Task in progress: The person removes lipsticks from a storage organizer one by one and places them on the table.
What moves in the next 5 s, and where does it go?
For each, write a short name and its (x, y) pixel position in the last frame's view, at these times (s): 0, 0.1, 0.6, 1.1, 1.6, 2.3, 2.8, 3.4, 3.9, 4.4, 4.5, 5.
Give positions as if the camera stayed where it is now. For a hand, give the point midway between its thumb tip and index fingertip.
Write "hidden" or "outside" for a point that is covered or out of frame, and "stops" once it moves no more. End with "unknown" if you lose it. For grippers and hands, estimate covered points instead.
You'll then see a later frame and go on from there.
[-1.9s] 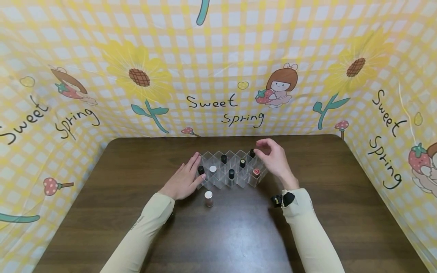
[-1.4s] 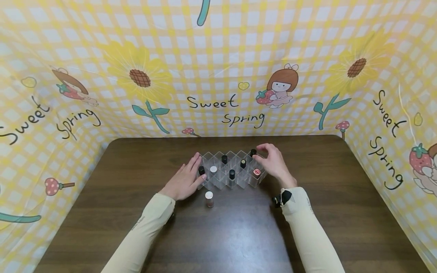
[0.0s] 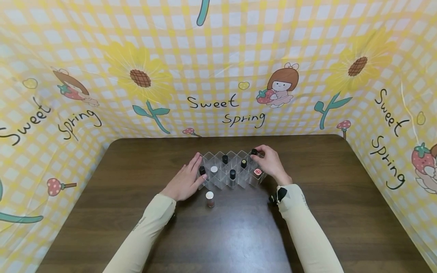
right hand: (245, 153) (245, 153) (246, 152) (246, 149) (246, 148) (247, 145) (249, 142) (251, 142) (248, 147) (244, 150) (243, 151) (240, 152)

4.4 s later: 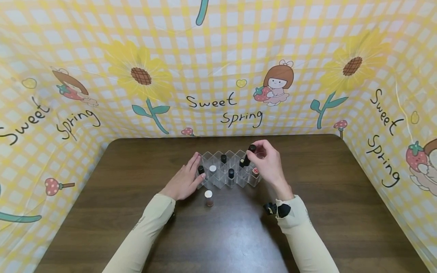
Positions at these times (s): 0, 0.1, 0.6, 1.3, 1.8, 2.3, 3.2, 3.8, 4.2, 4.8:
black lipstick tube: (249, 155) (248, 156) (246, 157) (243, 161) (241, 164) (237, 168) (230, 179) (229, 185) (228, 188) (228, 191)
right hand: (242, 149) (241, 150) (238, 151) (234, 156) (232, 158) (228, 164) (221, 175) (220, 180) (219, 184) (219, 186)

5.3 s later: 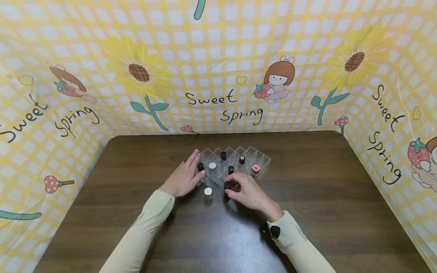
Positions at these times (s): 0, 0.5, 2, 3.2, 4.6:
right hand: (218, 186) (217, 188) (221, 180) (242, 164) (246, 169)

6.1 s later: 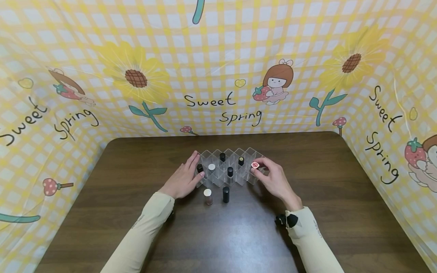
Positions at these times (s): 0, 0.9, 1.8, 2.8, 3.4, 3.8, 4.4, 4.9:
red lipstick with red-and-white square top: (254, 169) (256, 170) (255, 169) (256, 166) (254, 168) (252, 170) (250, 173) (248, 176)
right hand: (244, 166) (246, 168) (246, 168) (247, 164) (244, 166) (242, 168) (240, 171) (238, 174)

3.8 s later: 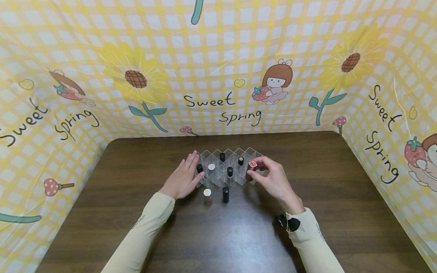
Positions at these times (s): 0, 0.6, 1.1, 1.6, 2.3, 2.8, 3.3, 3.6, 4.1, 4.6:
red lipstick with red-and-white square top: (251, 170) (250, 173) (247, 176) (246, 179) (245, 182) (244, 184) (243, 186) (244, 187) (244, 188) (245, 190)
right hand: (242, 168) (240, 171) (238, 174) (237, 177) (235, 180) (235, 182) (235, 184) (235, 185) stops

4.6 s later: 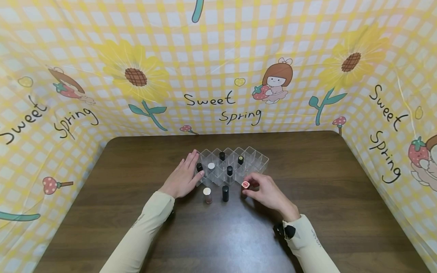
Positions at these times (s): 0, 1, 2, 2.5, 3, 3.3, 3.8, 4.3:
right hand: (236, 188) (235, 189) (238, 176) (238, 165) (237, 161) (235, 161) stops

